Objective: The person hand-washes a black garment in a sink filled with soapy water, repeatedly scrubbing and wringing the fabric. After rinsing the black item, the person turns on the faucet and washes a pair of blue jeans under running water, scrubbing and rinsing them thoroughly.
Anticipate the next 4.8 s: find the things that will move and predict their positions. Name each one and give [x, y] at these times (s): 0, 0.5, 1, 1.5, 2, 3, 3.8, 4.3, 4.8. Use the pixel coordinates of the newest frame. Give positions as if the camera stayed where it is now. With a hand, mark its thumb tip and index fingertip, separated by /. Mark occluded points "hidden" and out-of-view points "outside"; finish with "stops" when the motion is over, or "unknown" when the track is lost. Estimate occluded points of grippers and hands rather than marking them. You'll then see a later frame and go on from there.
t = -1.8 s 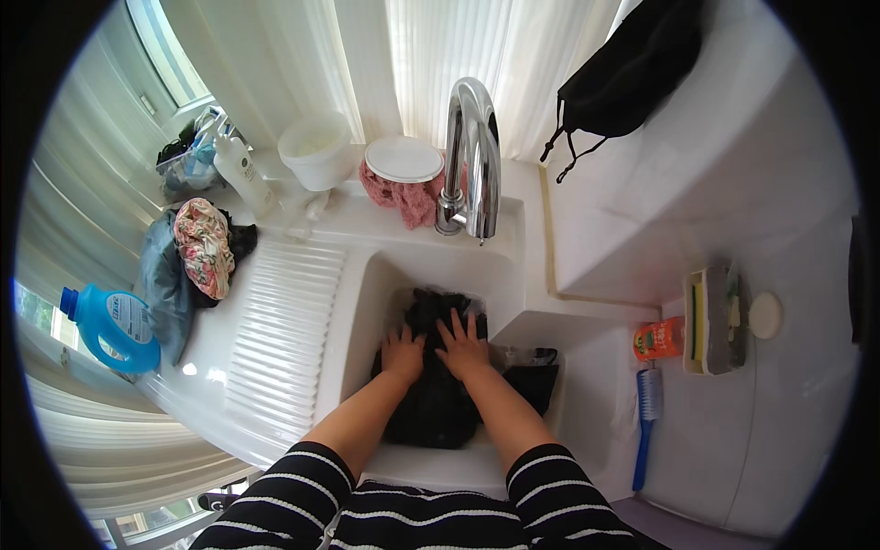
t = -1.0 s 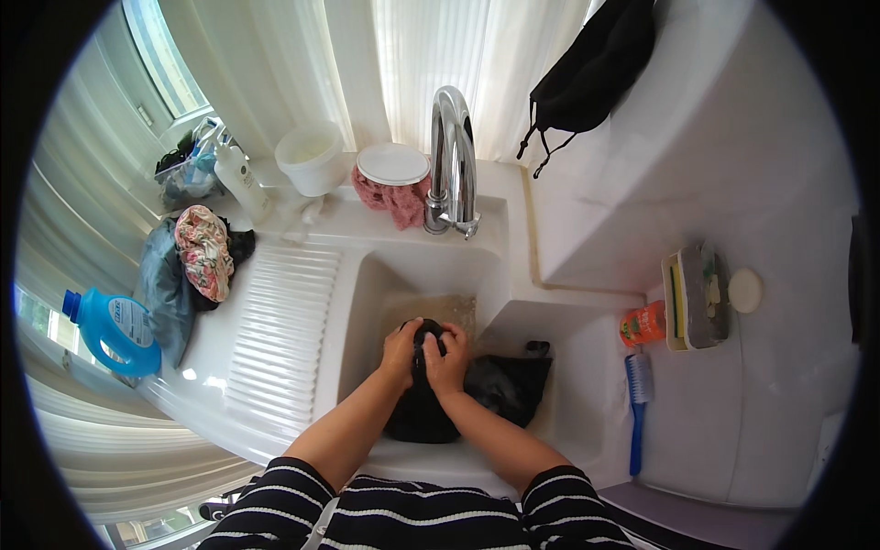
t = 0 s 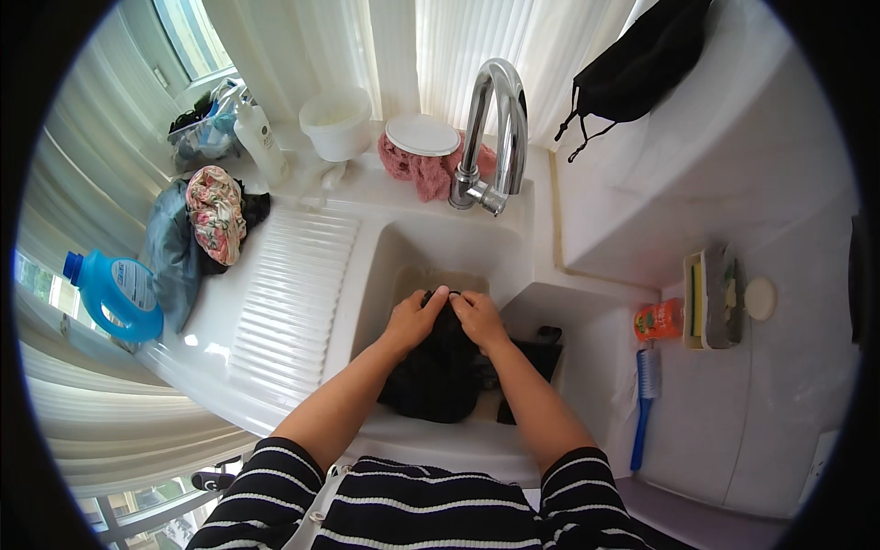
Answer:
black garment: [440, 368] [473, 389] [445, 351] [439, 366] [456, 372] [434, 352] [465, 371] [443, 378] [471, 371]
left hand: [446, 291]/[433, 303] [444, 368]/[438, 349] [418, 422]/[408, 405] [425, 333]/[420, 322] [416, 294]/[426, 297] [412, 299]/[400, 298] [419, 293]/[430, 293] [445, 308]/[445, 313] [436, 307]/[437, 316]
right hand: [453, 295]/[456, 312] [510, 359]/[524, 343] [486, 306]/[483, 286] [442, 320]/[455, 289] [408, 335]/[421, 337] [464, 295]/[476, 293] [411, 319]/[429, 319] [454, 306]/[455, 318] [426, 322]/[432, 335]

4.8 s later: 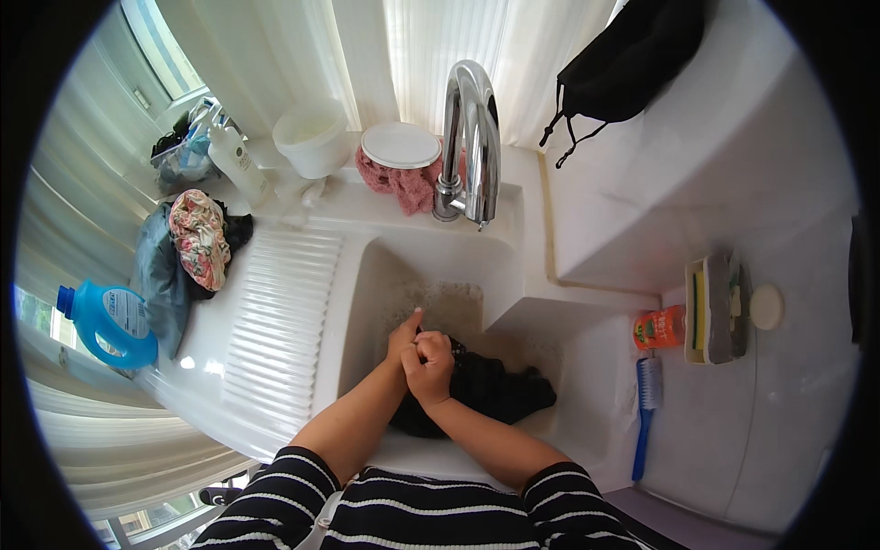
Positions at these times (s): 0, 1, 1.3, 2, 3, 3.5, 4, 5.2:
black garment: [467, 386] [433, 381] [464, 387] [471, 394] [448, 397] [449, 398] [471, 392] [443, 380]
left hand: [430, 321]/[432, 330] [423, 327]/[405, 314] [411, 309]/[420, 313] [440, 318]/[446, 326] [442, 323]/[450, 327] [454, 329]/[461, 333] [442, 329]/[445, 329] [435, 303]/[444, 315]
right hand: [420, 338]/[427, 352] [441, 329]/[457, 304] [403, 342]/[422, 344] [449, 334]/[451, 338] [446, 332]/[450, 344] [468, 331]/[467, 345] [441, 331]/[446, 347] [477, 316]/[471, 326]

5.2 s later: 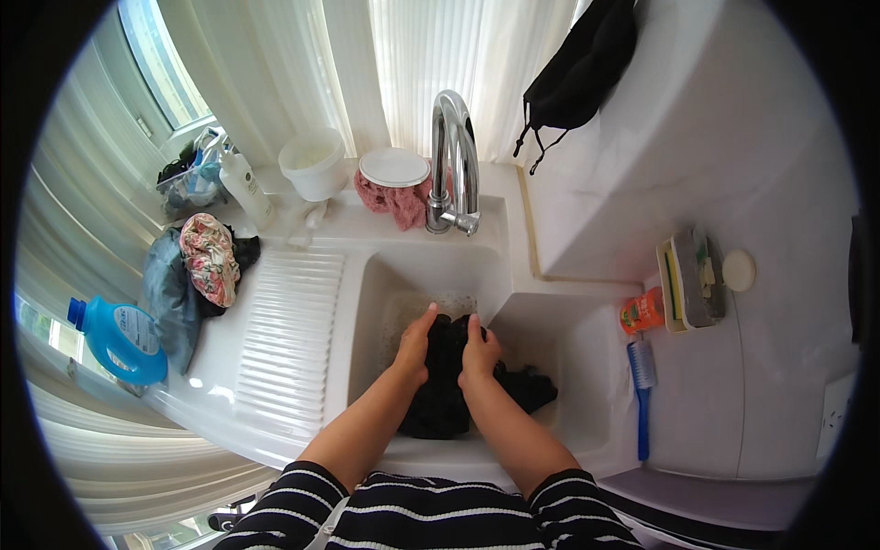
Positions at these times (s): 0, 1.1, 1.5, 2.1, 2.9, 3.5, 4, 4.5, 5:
black garment: [444, 381] [443, 392] [441, 395] [442, 396] [443, 387] [433, 373] [443, 373] [471, 393] [466, 391]
left hand: [430, 309]/[440, 320] [435, 330]/[442, 330] [437, 330]/[443, 341] [436, 331]/[445, 342] [425, 319]/[423, 324] [411, 315]/[405, 307] [421, 321]/[423, 312] [426, 322]/[438, 331] [427, 333]/[434, 338]
right hand: [471, 318]/[466, 330] [445, 336]/[449, 342] [449, 341]/[445, 344] [447, 335]/[446, 342] [447, 313]/[452, 327] [444, 320]/[450, 307] [462, 320]/[460, 316] [434, 338]/[437, 348] [437, 340]/[433, 351]

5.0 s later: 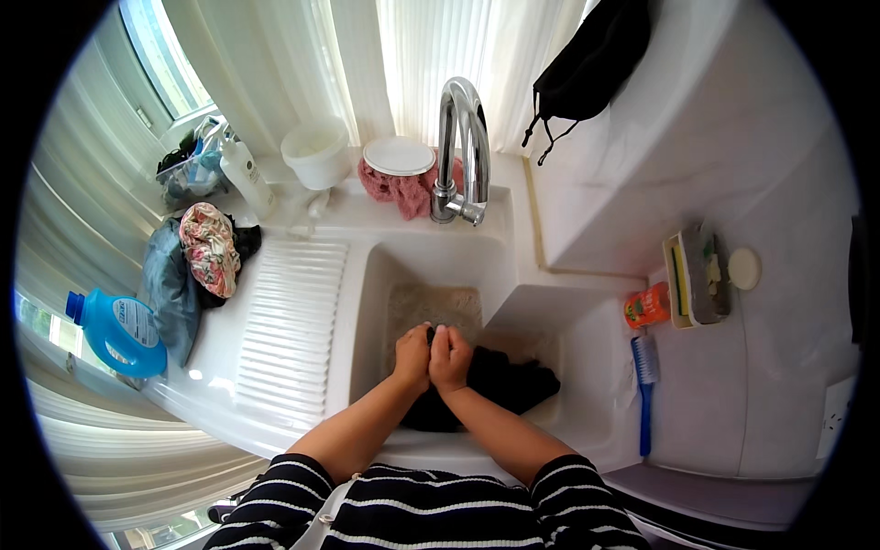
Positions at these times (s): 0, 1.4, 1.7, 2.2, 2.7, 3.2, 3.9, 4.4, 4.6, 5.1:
black garment: [470, 384] [473, 382] [447, 368] [438, 368] [443, 374] [474, 386] [475, 384] [451, 388] [452, 380] [479, 366]
left hand: [432, 325]/[438, 330] [433, 332]/[444, 337] [422, 303]/[409, 299] [423, 323]/[418, 306] [423, 306]/[428, 312] [427, 314]/[432, 323] [427, 325]/[438, 333] [438, 325]/[447, 331] [441, 295]/[450, 316] [463, 380]/[470, 354]
right hand: [441, 332]/[437, 343] [436, 327]/[442, 344] [458, 292]/[463, 302] [450, 322]/[451, 297] [462, 313]/[461, 313] [428, 340]/[435, 351] [426, 341]/[436, 352] [447, 321]/[453, 331] [448, 320]/[451, 308] [505, 330]/[495, 311]

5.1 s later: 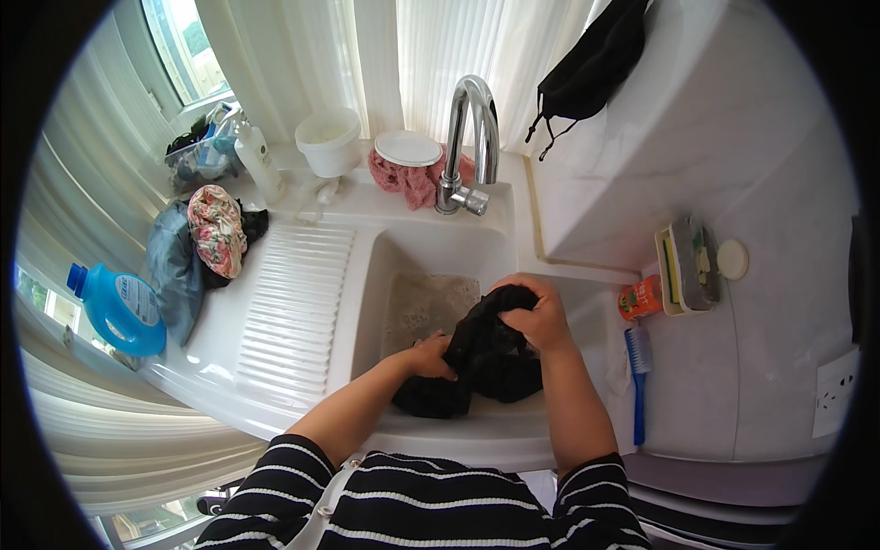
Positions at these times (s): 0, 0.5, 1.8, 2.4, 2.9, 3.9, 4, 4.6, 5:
black garment: [478, 351] [442, 349] [442, 370] [468, 372] [448, 376] [434, 359] [435, 354] [456, 370] [451, 379]
left hand: [462, 366]/[468, 343] [414, 322]/[393, 306] [438, 296]/[446, 296] [428, 303]/[432, 315] [440, 323]/[445, 335] [428, 314]/[421, 285] [423, 308]/[415, 281] [419, 291]/[429, 288] [435, 311]/[436, 312]
right hand: [505, 312]/[495, 294] [474, 318]/[479, 300] [438, 310]/[459, 301] [426, 333]/[436, 344] [453, 312]/[455, 327] [436, 327]/[435, 299] [444, 321]/[447, 291] [425, 331]/[431, 332] [433, 320]/[441, 334]

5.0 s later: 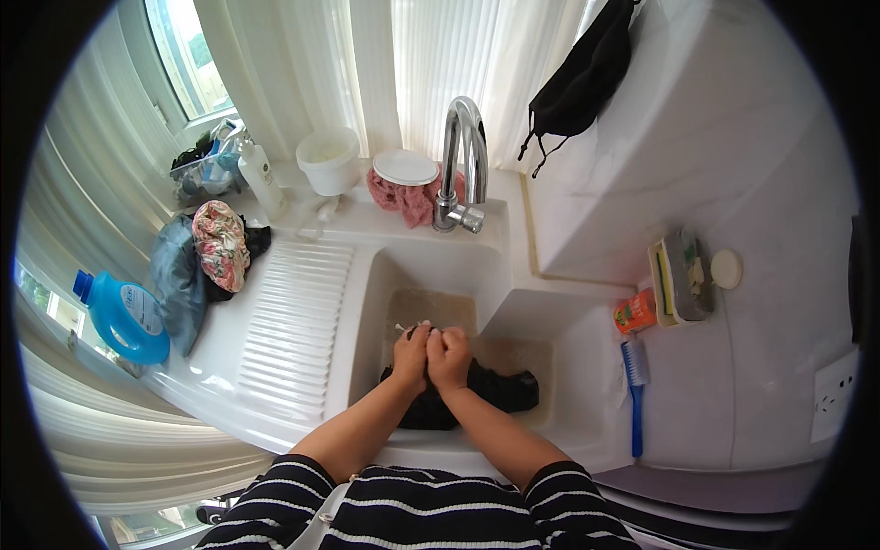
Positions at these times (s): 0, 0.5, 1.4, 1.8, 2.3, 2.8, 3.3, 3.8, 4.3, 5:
black garment: [447, 393] [442, 392] [430, 374] [431, 374] [437, 376] [440, 388] [461, 387] [445, 389] [432, 375] [433, 365]
left hand: [431, 327]/[433, 328] [439, 327]/[446, 338] [414, 316]/[401, 299] [423, 332]/[417, 309] [414, 328]/[416, 329] [434, 319]/[440, 326] [422, 325]/[431, 332] [443, 335]/[446, 348] [427, 346]/[425, 316] [409, 318]/[420, 315]
right hand: [429, 335]/[437, 349] [445, 332]/[446, 345] [432, 319]/[443, 310] [431, 346]/[427, 319] [455, 339]/[457, 344] [446, 326]/[445, 336] [418, 344]/[426, 349] [457, 330]/[463, 347] [434, 345]/[435, 318] [451, 339]/[454, 332]

